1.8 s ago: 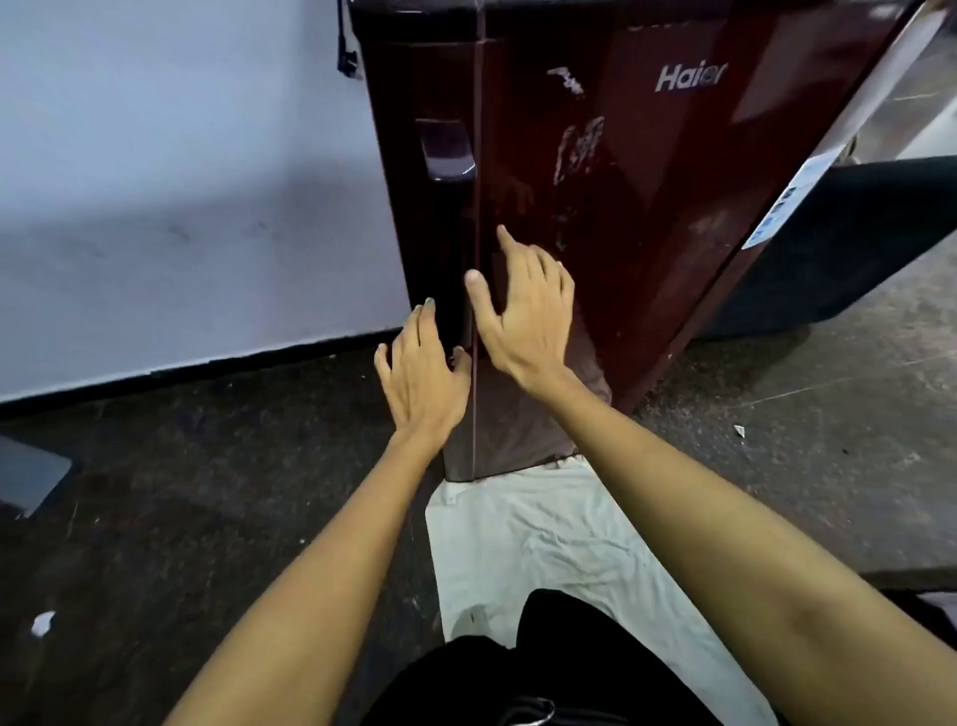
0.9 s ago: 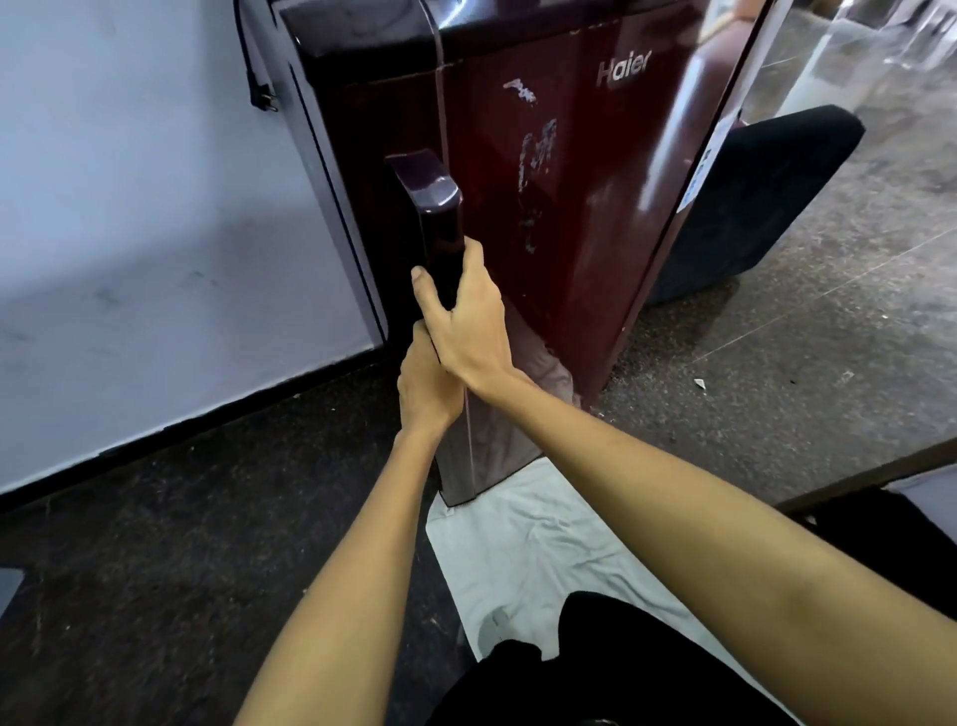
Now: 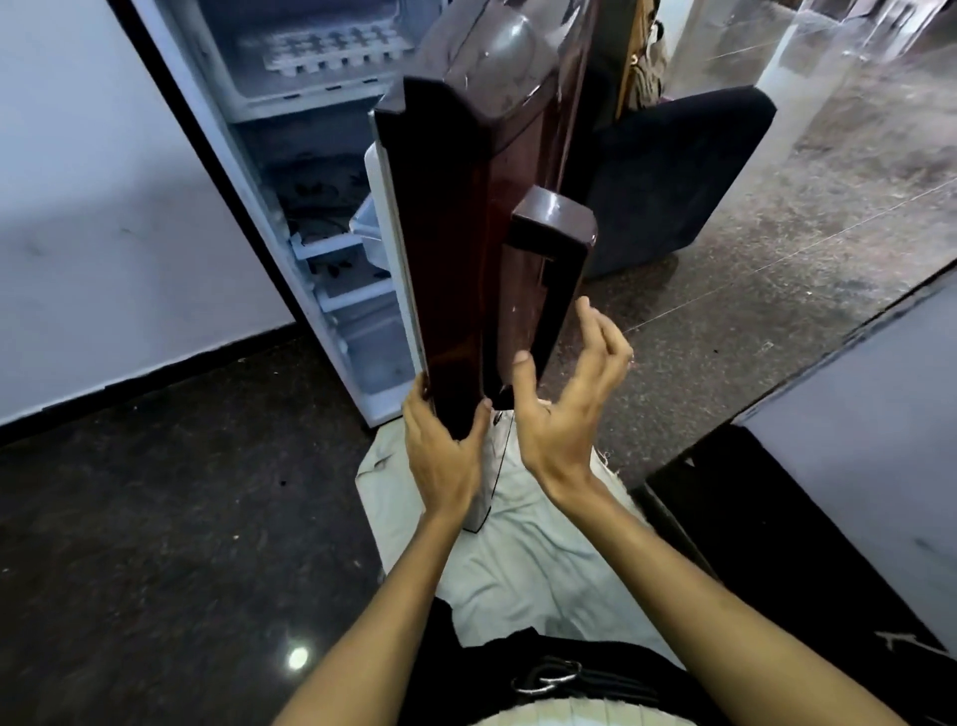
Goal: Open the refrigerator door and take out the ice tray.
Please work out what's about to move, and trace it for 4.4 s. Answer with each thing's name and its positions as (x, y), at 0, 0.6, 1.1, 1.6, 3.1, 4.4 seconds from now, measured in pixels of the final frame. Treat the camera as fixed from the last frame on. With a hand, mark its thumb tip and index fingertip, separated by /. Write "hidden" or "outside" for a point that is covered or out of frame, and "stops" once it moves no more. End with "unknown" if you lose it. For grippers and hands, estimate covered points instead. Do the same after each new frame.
maroon refrigerator door: (476, 232) (611, 254) (659, 230) (660, 237) (530, 235) (530, 235)
white ice tray: (336, 48) (336, 48) (336, 48) (336, 48) (336, 48) (495, 322)
left hand: (486, 397)/(424, 370) (647, 414)/(616, 387) (756, 405)/(737, 367) (748, 393)/(730, 356) (291, 49)/(251, 31) (438, 349)/(403, 292)
right hand: (525, 354)/(583, 302) (659, 396)/(732, 326) (787, 359)/(854, 305) (822, 342)/(895, 295) (401, 36)/(413, 16) (578, 358)/(602, 320)

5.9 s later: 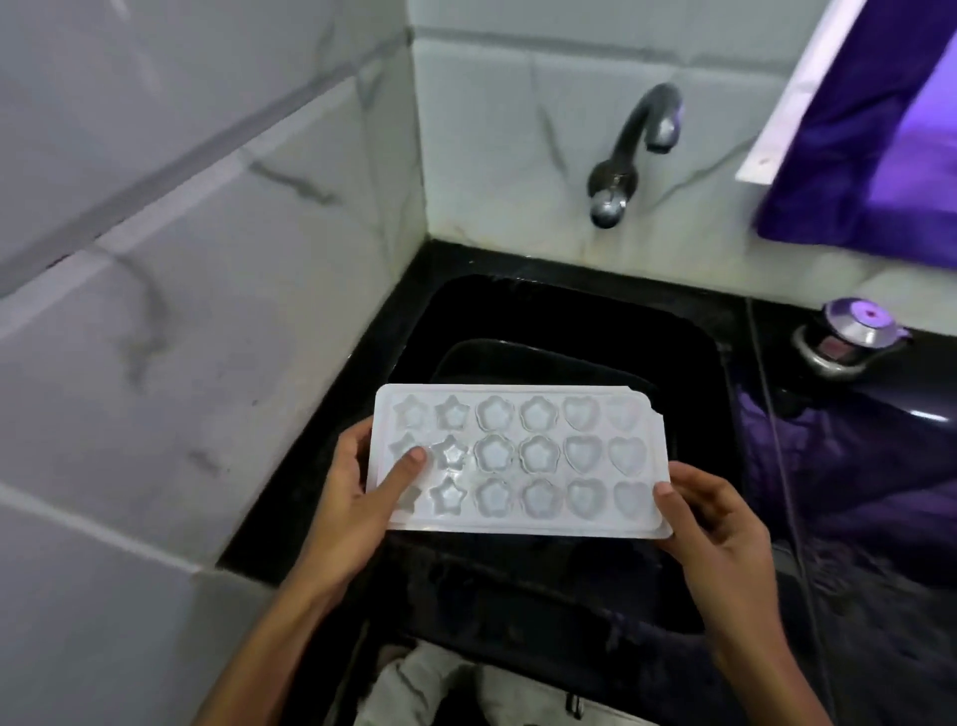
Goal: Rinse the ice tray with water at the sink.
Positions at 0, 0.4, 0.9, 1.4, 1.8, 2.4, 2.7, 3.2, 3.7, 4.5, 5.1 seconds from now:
white ice tray: (519, 458) (581, 413) (587, 368) (568, 339) (573, 335) (562, 333) (554, 333) (549, 329) (577, 340) (606, 334) (604, 335)
left hand: (421, 450)/(396, 413) (478, 362)/(470, 358) (490, 317)/(500, 323) (487, 293)/(496, 297) (492, 291)/(501, 291) (485, 291)/(494, 293) (479, 292)/(487, 291) (473, 288)/(482, 291) (496, 300)/(507, 303) (521, 296)/(531, 299) (522, 295)/(533, 298)
right hand: (662, 487)/(665, 469) (728, 463)/(720, 442) (718, 403)/(708, 385) (605, 189)/(610, 227) (597, 185)/(602, 208) (646, 247)/(635, 261) (580, 318)/(606, 298) (556, 349)/(590, 304) (568, 351)/(603, 311) (551, 354)/(574, 314) (579, 352)/(599, 316)

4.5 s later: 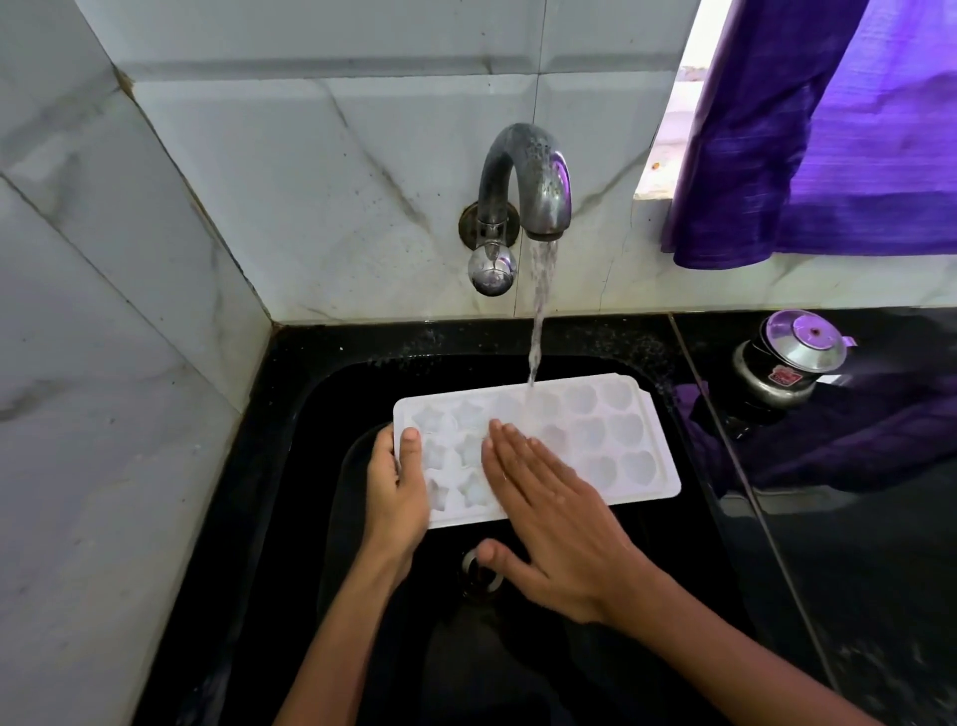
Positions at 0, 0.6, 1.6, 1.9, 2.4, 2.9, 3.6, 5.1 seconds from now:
white ice tray: (534, 448) (532, 449) (610, 446) (631, 451) (618, 454) (511, 441) (491, 482) (489, 521)
left hand: (409, 426)/(425, 421) (410, 424)/(427, 420) (481, 412)/(503, 414) (489, 413)/(510, 401) (485, 417)/(507, 409) (379, 412)/(400, 404) (360, 451)/(386, 434) (381, 535)/(400, 512)
right hand: (469, 540)/(487, 438) (508, 523)/(520, 434) (536, 512)/(548, 437) (498, 497)/(516, 427) (481, 481)/(487, 415) (516, 494)/(522, 413) (613, 458)/(600, 428) (571, 472)/(589, 432)

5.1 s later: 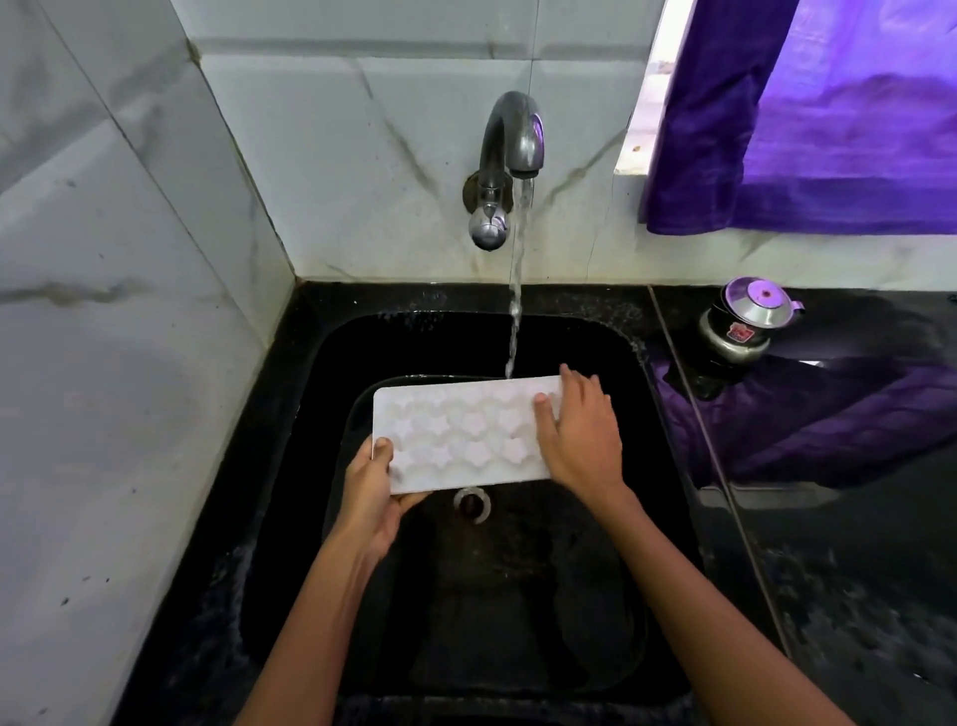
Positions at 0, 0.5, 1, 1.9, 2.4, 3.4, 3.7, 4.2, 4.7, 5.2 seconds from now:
white ice tray: (476, 433) (459, 406) (464, 404) (519, 401) (533, 398) (568, 395) (524, 392) (472, 390) (479, 415) (487, 487)
left hand: (385, 438)/(401, 423) (367, 412)/(380, 396) (366, 409)/(383, 397) (416, 405)/(438, 394) (430, 394)/(452, 390) (470, 377)/(489, 373) (426, 380)/(447, 376) (374, 381)/(392, 376) (379, 406)/(402, 411) (371, 447)/(424, 470)
right hand: (546, 393)/(565, 366) (504, 414)/(523, 360) (500, 421)/(519, 363) (468, 400)/(492, 342) (488, 390)/(505, 335) (481, 415)/(473, 379) (503, 410)/(504, 374) (514, 378)/(578, 343) (570, 409)/(572, 398) (579, 499)/(572, 479)

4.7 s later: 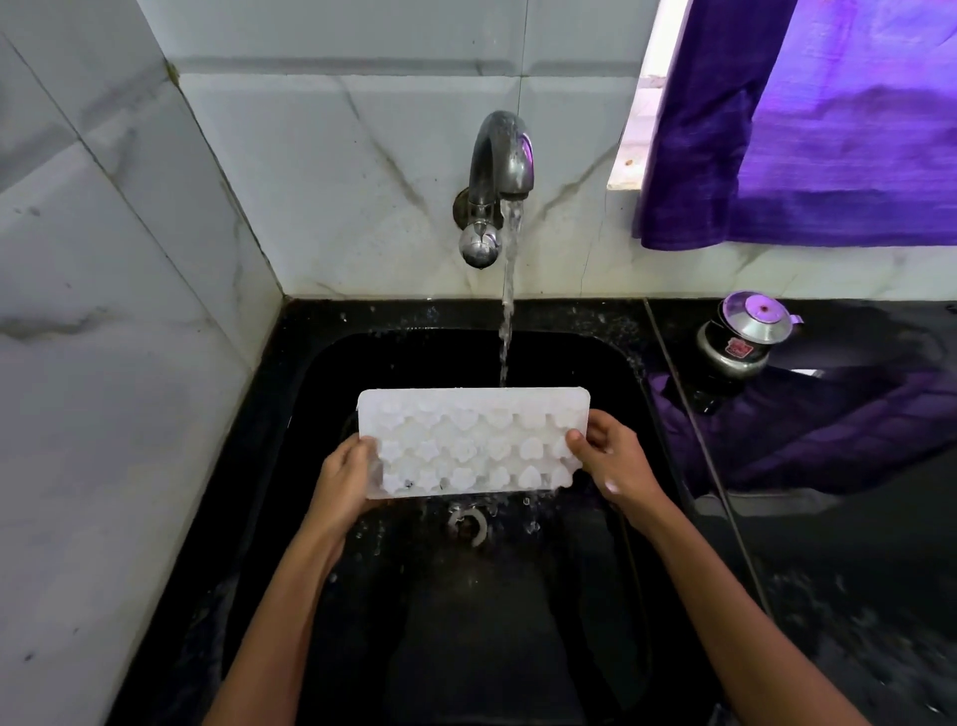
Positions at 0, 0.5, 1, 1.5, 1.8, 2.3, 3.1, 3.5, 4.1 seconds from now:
white ice tray: (473, 440) (482, 515) (483, 554) (459, 515) (453, 486) (430, 442) (432, 443) (433, 445) (416, 439)
left hand: (368, 434)/(392, 438) (360, 476)/(416, 498) (395, 547)/(410, 552) (353, 485)/(376, 497) (338, 472)/(364, 481) (319, 432)/(340, 437) (320, 436)/(341, 435) (319, 440)/(342, 440) (305, 450)/(321, 440)
right hand: (566, 433)/(568, 420) (577, 525)/(570, 506) (580, 566)/(546, 551) (539, 558)/(524, 479) (520, 454)/(523, 429) (494, 401)/(504, 382) (496, 402)/(511, 374) (496, 406)/(508, 383) (492, 413)/(498, 389)

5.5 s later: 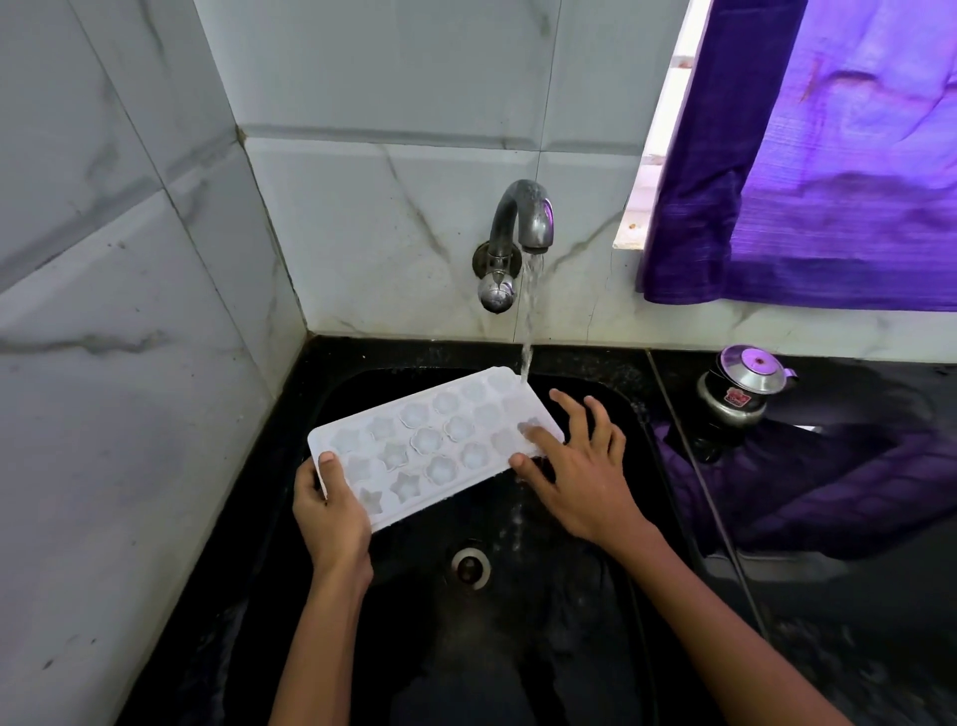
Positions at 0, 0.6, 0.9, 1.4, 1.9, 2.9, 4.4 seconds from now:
white ice tray: (434, 446) (446, 452) (450, 459) (473, 464) (485, 477) (466, 468) (457, 457)
left hand: (325, 451)/(335, 442) (342, 454)/(351, 447) (345, 460)/(356, 452) (366, 455)/(385, 451) (385, 462)/(400, 455) (361, 463)/(386, 459) (359, 455)/(384, 452)
right hand: (518, 456)/(522, 426) (526, 469)/(549, 455) (528, 480)/(550, 457) (536, 496)/(561, 475) (518, 444)/(525, 439) (514, 430)/(503, 419) (526, 442)/(512, 429)

